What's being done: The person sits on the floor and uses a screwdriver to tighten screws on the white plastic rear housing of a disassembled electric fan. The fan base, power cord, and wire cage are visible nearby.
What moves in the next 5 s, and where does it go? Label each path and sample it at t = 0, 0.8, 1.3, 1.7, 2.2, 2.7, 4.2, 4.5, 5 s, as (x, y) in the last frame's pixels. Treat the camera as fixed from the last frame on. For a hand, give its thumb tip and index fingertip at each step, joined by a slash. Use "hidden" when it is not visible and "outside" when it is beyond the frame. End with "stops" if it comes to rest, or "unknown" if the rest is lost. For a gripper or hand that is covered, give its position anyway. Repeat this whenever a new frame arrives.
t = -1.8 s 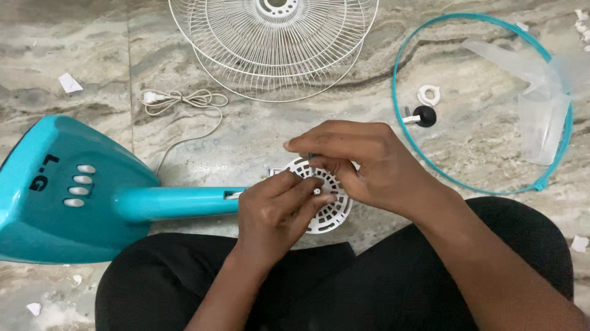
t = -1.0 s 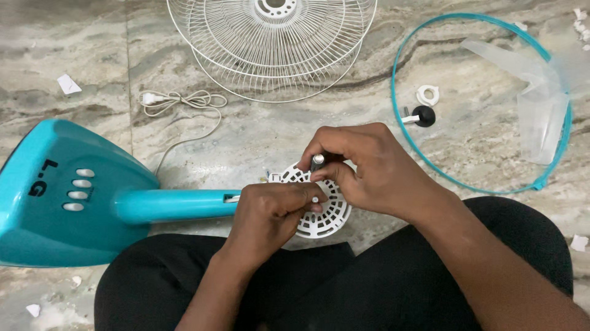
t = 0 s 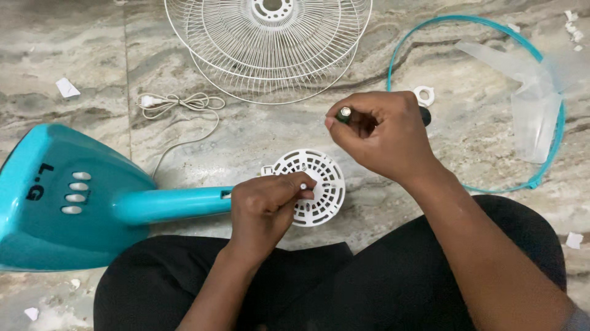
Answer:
green-handled screwdriver: (344, 116) (380, 103) (371, 120) (365, 131) (357, 126) (360, 124) (353, 137) (333, 160) (329, 159)
teal fan body with white motor housing: (137, 207) (131, 207) (126, 211) (126, 209) (125, 206) (127, 207) stops
small metal screw: hidden (350, 132) hidden hidden hidden hidden (319, 153) (311, 174) (310, 174)
left hand: (298, 191)/(311, 181) (297, 163)/(297, 152) (290, 172)/(296, 145) (273, 165)/(287, 140) (302, 211)/(271, 125) (300, 213)/(276, 128) (311, 210)/(275, 120) (309, 211)/(275, 122) (307, 214)/(281, 124)
right hand: (331, 123)/(332, 118) (365, 118)/(368, 115) (374, 145)/(375, 133) (373, 146)/(373, 136) (342, 152)/(351, 134) (352, 145)/(354, 132) (332, 158)/(330, 147) (317, 180)/(314, 170) (318, 180)/(320, 169)

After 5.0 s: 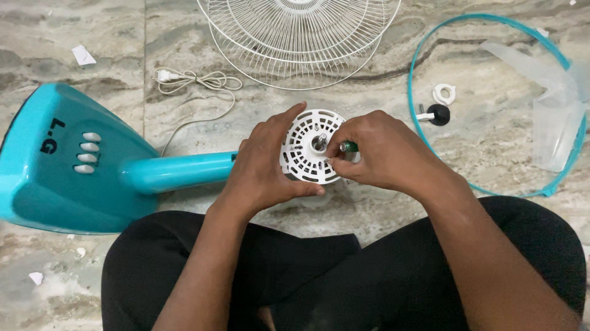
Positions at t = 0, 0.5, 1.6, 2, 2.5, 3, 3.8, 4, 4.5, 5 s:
green-handled screwdriver: (348, 147) (345, 149) (349, 157) (337, 166) (336, 167) (350, 166) (357, 153) (354, 142) (361, 135) (361, 134)
left hand: (320, 201)/(303, 106) (295, 187)/(277, 93) (302, 197)/(295, 116) (305, 197)/(297, 115) (306, 196)/(296, 113) (304, 196)/(296, 115) (314, 192)/(299, 127) (320, 184)/(310, 152) (322, 178)/(324, 165) (324, 178)/(324, 165)
right hand: (335, 167)/(338, 156) (335, 168)/(335, 157) (337, 177)/(333, 164) (335, 175)/(334, 170) (331, 177)/(329, 173) (325, 175)/(325, 165) (338, 162)/(340, 155) (340, 156)/(340, 145) (343, 142)/(352, 132) (343, 140)/(352, 128)

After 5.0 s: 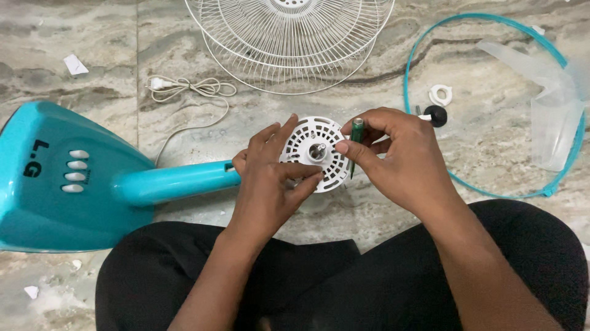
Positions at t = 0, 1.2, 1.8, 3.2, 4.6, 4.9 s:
green-handled screwdriver: (356, 140) (358, 133) (357, 134) (338, 162) (328, 177) (329, 176)
left hand: (319, 185)/(319, 172) (316, 176)/(317, 167) (301, 179)/(318, 166) (312, 192)/(320, 169) (316, 153)/(321, 135) (318, 151)/(318, 128)
right hand: (337, 147)/(346, 134) (341, 141)/(349, 132) (340, 141)/(349, 129) (324, 172)/(327, 167) (324, 184)/(320, 166) (321, 177)/(320, 168)

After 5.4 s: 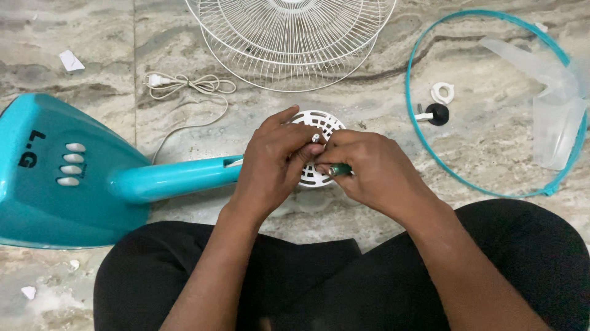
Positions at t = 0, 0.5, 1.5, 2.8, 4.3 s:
green-handled screwdriver: (338, 170) (340, 173) (372, 176) (365, 132) (357, 157)
left hand: (319, 147)/(318, 135) (319, 147)/(318, 138) (310, 141)/(317, 138) (302, 137)/(315, 137) (306, 146)/(316, 144)
right hand: (327, 176)/(321, 165) (324, 181)/(321, 172) (342, 187)/(335, 176) (345, 119)/(340, 127) (350, 131)/(350, 131)

